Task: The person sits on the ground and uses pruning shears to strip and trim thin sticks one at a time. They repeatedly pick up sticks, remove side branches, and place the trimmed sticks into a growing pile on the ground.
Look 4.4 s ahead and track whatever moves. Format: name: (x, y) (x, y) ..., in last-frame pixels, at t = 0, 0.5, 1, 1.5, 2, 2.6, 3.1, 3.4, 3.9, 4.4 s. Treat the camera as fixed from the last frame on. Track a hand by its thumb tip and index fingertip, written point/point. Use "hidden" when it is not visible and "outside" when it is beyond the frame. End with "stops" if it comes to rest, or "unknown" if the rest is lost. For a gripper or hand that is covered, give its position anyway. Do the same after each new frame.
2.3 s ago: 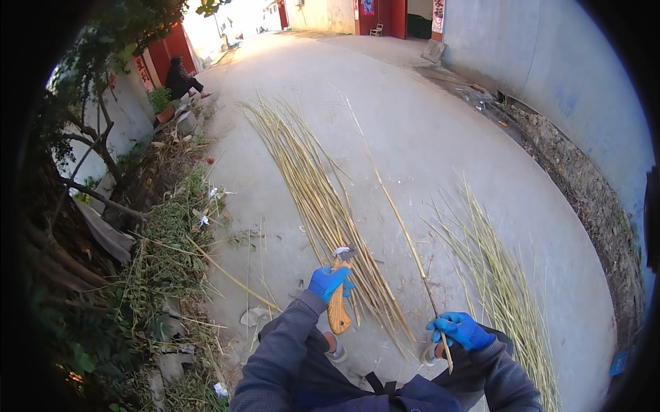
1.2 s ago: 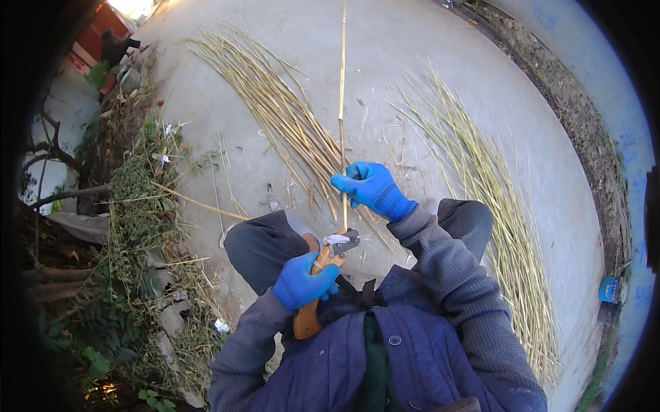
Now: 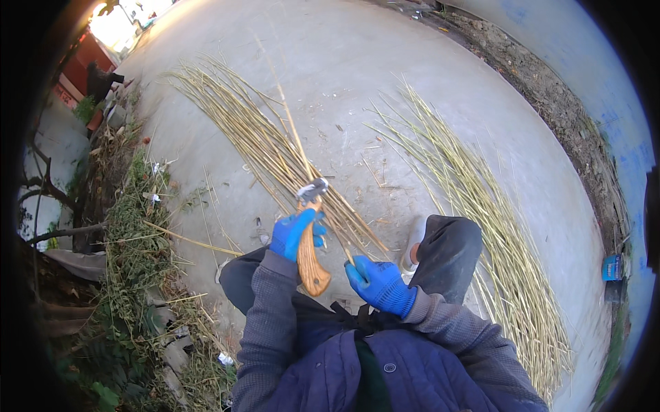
wooden-handled pruning shears: (308, 235) (301, 199) (265, 208) (324, 231) (270, 203) (265, 211) (205, 177) (247, 145) (284, 136) (294, 196)
thin stick: (309, 173) (344, 203) (333, 234) (339, 208) (326, 220) (332, 218) (396, 217) (477, 241) hidden hidden
left hand: (308, 209)/(313, 213) (300, 175)/(304, 176) (258, 187)/(263, 189) (320, 205)/(325, 206) (264, 182)/(268, 182) (258, 193)/(260, 193) (199, 157)/(205, 156) (249, 122)/(252, 121) (290, 114)/(288, 115) (298, 177)/(301, 179)
right hand: (350, 271)/(356, 266) (415, 284)/(408, 277) (430, 320)/(421, 325) (377, 246)/(372, 251) (458, 326)/(444, 324) (419, 278)/(419, 277) (542, 300)/(542, 304) (543, 322)/(543, 322) (501, 323)/(504, 320) (459, 187)/(461, 176)

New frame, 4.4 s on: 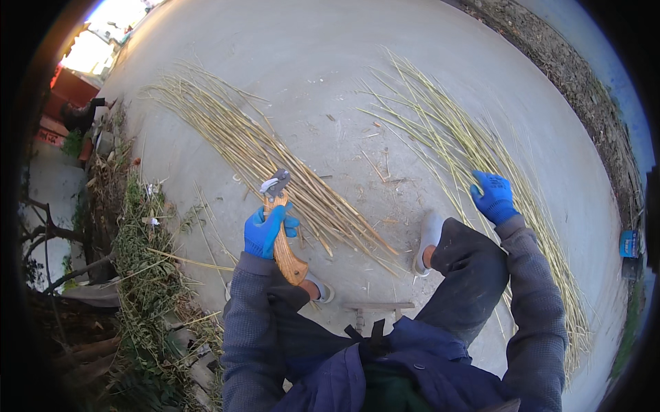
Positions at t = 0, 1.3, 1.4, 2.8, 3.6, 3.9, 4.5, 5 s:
wooden-handled pruning shears: (279, 229) (258, 246) (259, 246) (321, 381) (304, 359) (305, 338) (301, 286) (287, 239)
thin stick: hidden (294, 183) (292, 181) (341, 210) (320, 231) (295, 216) (262, 219) (323, 234)
left hand: (279, 207)/(285, 205) (254, 226)/(261, 224) (253, 225)/(260, 222) (334, 386)/(327, 373) (317, 363)/(316, 352) (313, 333)/(317, 322) (289, 261)/(300, 250) (278, 210)/(286, 203)
right hand: (474, 187)/(476, 172) (334, 223)/(332, 226) (340, 229)/(335, 229) (312, 146)/(310, 139) (308, 233)/(317, 230) (348, 289)/(345, 268) (366, 326)/(372, 322) (426, 333)/(420, 315)

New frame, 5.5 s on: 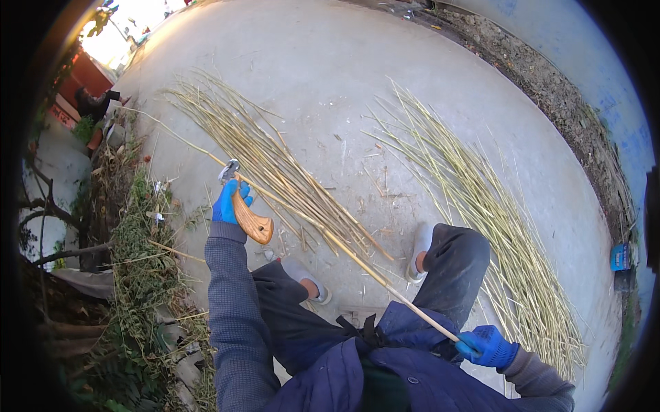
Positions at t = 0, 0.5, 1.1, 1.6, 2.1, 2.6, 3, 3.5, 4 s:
wooden-handled pruning shears: (240, 204) (311, 234) (308, 232) (243, 226) (150, 240) (189, 200) (265, 211) (288, 225) (287, 223)
thin stick: (315, 226) (324, 205) (336, 220) (311, 231) (377, 174) (468, 199) hidden hidden hidden
left hand: (236, 181)/(241, 179) (300, 205)/(305, 204) (301, 206)/(307, 206) (231, 206)/(237, 203) (138, 224)/(143, 221) (238, 206)/(239, 206) (285, 199)/(281, 199) (288, 200)/(294, 206) (287, 209)/(297, 217)
right hand: (454, 347)/(454, 339) (368, 258)/(367, 259) (407, 271)/(398, 270) (455, 308)/(455, 307) (572, 307)/(571, 306) (554, 301)/(553, 303) (507, 257)/(513, 250) (411, 199)/(418, 196) (347, 240)/(351, 236)

